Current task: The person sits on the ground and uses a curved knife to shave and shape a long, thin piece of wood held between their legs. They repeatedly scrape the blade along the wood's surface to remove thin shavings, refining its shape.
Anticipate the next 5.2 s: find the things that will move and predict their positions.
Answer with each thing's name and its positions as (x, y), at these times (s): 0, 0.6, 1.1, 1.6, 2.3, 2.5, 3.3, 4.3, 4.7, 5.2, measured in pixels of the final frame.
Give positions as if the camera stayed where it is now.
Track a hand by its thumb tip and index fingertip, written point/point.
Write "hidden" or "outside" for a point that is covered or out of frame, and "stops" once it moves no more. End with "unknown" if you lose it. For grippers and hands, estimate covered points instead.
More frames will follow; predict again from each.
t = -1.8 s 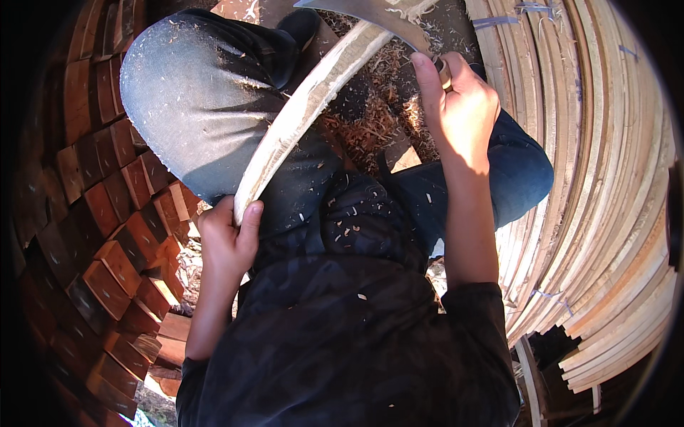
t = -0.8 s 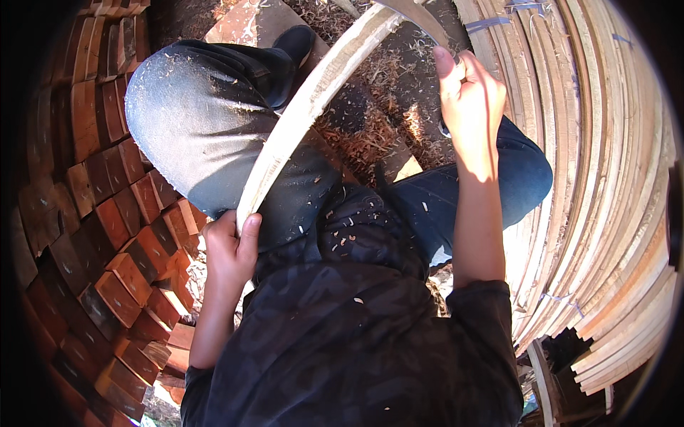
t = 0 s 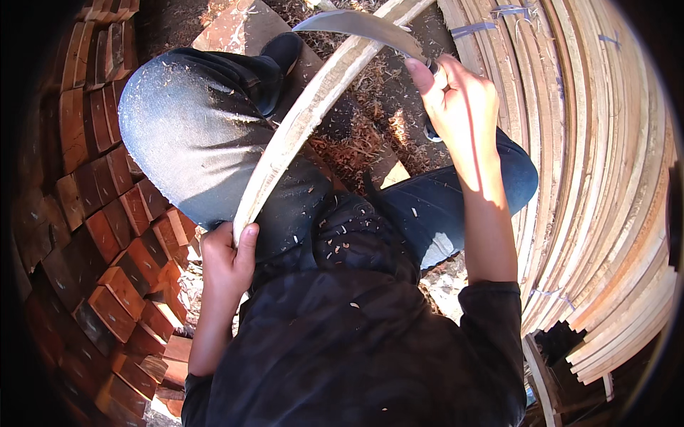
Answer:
long pale wooden strip: (385, 21) (372, 22) (384, 18) (393, 15) (396, 15) (383, 15) (393, 24) (408, 26) (400, 26) (395, 23)
curved knife with wooden handle: (385, 33) (381, 46) (417, 31) (388, 36) (478, 14) (376, 32) (414, 29) (444, 27) (395, 49) (528, 47)
left hand: (256, 223)/(242, 244) (242, 217)/(239, 250) (247, 212)/(244, 246) (249, 210)/(247, 244) (247, 206)/(248, 240) (248, 208)/(248, 242) (266, 207)/(257, 235) (276, 208)/(262, 237) (270, 205)/(259, 234) (263, 209)/(257, 238)
right hand: (432, 53)/(456, 77) (400, 74)/(431, 94) (425, 64)/(453, 83) (401, 61)/(438, 78) (467, 36)/(480, 65) (405, 55)/(436, 78) (425, 53)/(464, 65) (450, 51)/(479, 68) (409, 82)/(443, 89) (530, 75)/(522, 98)

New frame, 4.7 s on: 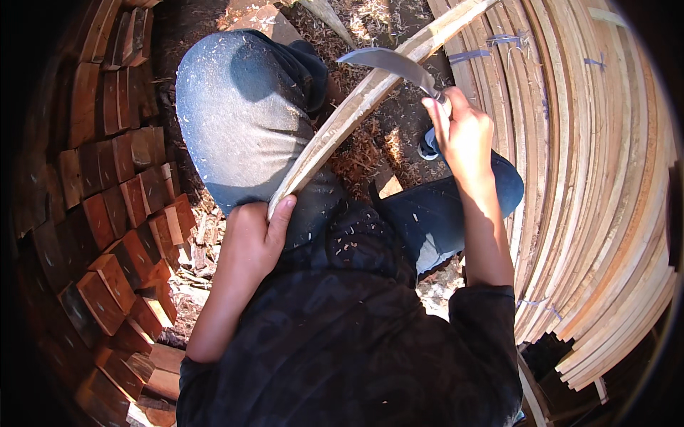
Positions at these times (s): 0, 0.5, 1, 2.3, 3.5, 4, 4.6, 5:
long pale wooden strip: (416, 50) (411, 48) (421, 43) (367, 26) (351, 34) (355, 32) (354, 24) (356, 22)
curved knife with wooden handle: (408, 69) (517, 73) (538, 73) (374, 86) (354, 80) (345, 80) (337, 82) (394, 45)
left hand: (289, 198)/(271, 227) (281, 200)/(269, 231) (276, 199)/(265, 231) (243, 181)/(218, 189) (248, 177)/(218, 191) (253, 179)/(213, 189) stops
right hand: (419, 98)/(445, 106) (517, 97)/(510, 117) (538, 89)/(531, 111) (404, 144)/(397, 121) (379, 119)/(360, 107) (368, 112)/(352, 96) (366, 109)/(345, 102) (366, 101)/(345, 98)

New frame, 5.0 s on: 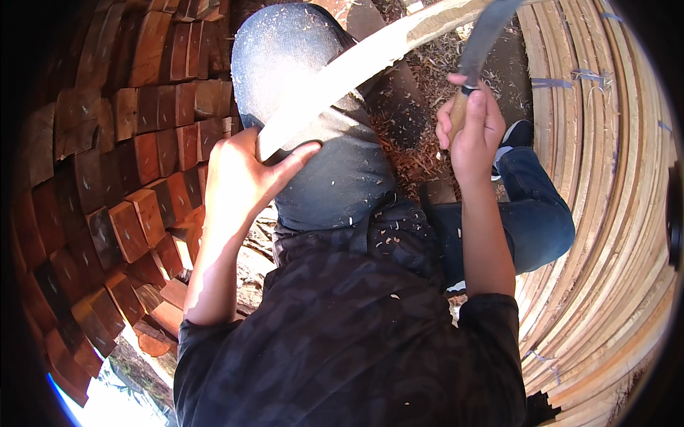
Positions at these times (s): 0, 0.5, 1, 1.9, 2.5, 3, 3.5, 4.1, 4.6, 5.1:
long pale wooden strip: (440, 18) (435, 17) (434, 17) (430, 26) stops
curved knife with wooden handle: (477, 51) (448, 57) (396, 71) (383, 92) (456, 65) (453, 58) (460, 51) (503, 61) (466, 56) (380, 93)
left hand: (304, 151)/(268, 149) (306, 152)/(270, 151) (307, 154)/(270, 148) (309, 157)/(275, 132) (317, 157)/(269, 147) (320, 157)/(269, 151) (317, 157)/(271, 146) (319, 156)/(268, 152) (317, 157)/(269, 151) (321, 162)/(269, 152)
right hand: (438, 103)/(417, 94) (423, 111)/(413, 98) (425, 111)/(411, 98) (409, 120)/(391, 123) (444, 104)/(413, 110) (436, 108)/(424, 96) (436, 106)/(422, 101) (453, 103)/(438, 98) (412, 118)/(403, 112) (407, 117)/(389, 128)

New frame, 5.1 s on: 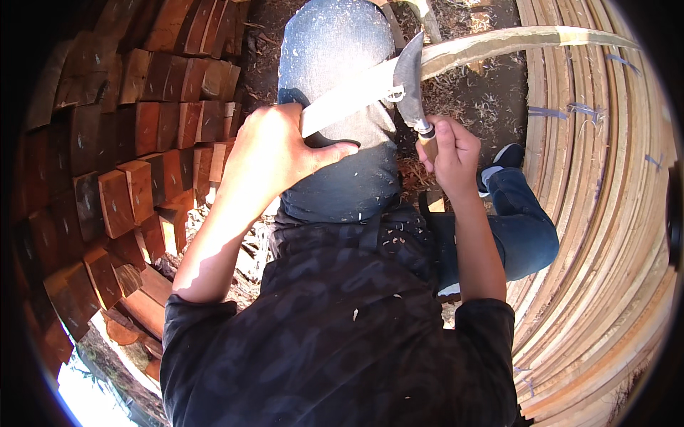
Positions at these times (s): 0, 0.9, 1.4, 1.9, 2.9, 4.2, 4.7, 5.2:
curved knife with wooden handle: (409, 98) (415, 95) (443, 90) (444, 94) (525, 82) (483, 76) (464, 78) (459, 81)
left hand: (350, 152)/(295, 134) (343, 152)/(294, 134) (347, 151)/(296, 132) (345, 157)/(296, 135) (334, 163)/(289, 151) (334, 157)/(294, 149) stops
right hand: (431, 124)/(410, 132) (446, 120)/(424, 128) (439, 120)/(419, 133) (448, 125)/(421, 137) (470, 113)/(462, 103) (480, 108)/(470, 97) (469, 110)/(462, 96) (471, 107)/(456, 97)

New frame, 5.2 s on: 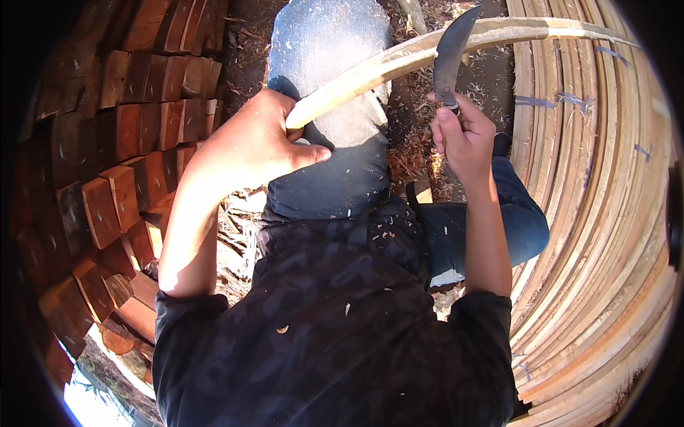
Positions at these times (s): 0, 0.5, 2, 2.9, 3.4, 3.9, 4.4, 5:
long pale wooden strip: (460, 37) (456, 35) (457, 39) (463, 37) (483, 42) (478, 44) (485, 41) (467, 39)
curved knife with wooden handle: (446, 72) (444, 68) (426, 77) (432, 85) (496, 87) (420, 97) (497, 72) (472, 76)
left hand: (319, 157)/(278, 151) (319, 155)/(277, 152) (322, 153)/(282, 149) (323, 154)/(285, 151) (339, 146)/(290, 144) (342, 143)/(291, 142) (341, 126)/(291, 143) (337, 121)/(289, 146)
right hand: (459, 98)/(443, 88) (454, 95)/(444, 82) (420, 119)/(414, 104) (420, 122)/(416, 105) (492, 120)/(468, 103) (418, 142)/(430, 121) (486, 113)/(500, 102) (471, 115)/(486, 104)

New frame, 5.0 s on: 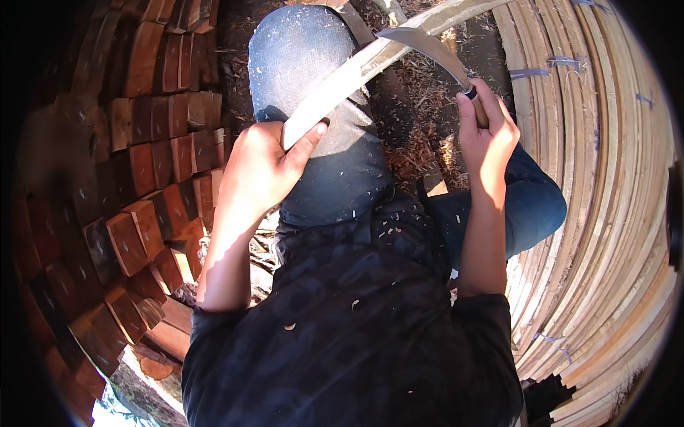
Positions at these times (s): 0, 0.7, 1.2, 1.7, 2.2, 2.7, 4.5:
long pale wooden strip: (427, 23) (416, 22) (411, 25) (421, 24) (412, 21) (431, 9) (497, 30)
curved knife with wooden handle: (446, 59) (436, 61) (390, 77) (518, 67) (446, 35) (429, 47) (484, 53)
left hand: (322, 129)/(286, 159) (316, 127)/(282, 161) (315, 128)/(285, 157) (319, 123)/(290, 155) (317, 121)/(282, 157) (313, 121)/(280, 155) (335, 171)/(318, 172)
right hand: (454, 97)/(466, 83) (445, 102)/(461, 89) (416, 110)/(436, 97) (516, 100)/(526, 99) (470, 69)/(487, 89) (451, 78)/(472, 93) (492, 83)/(509, 104)

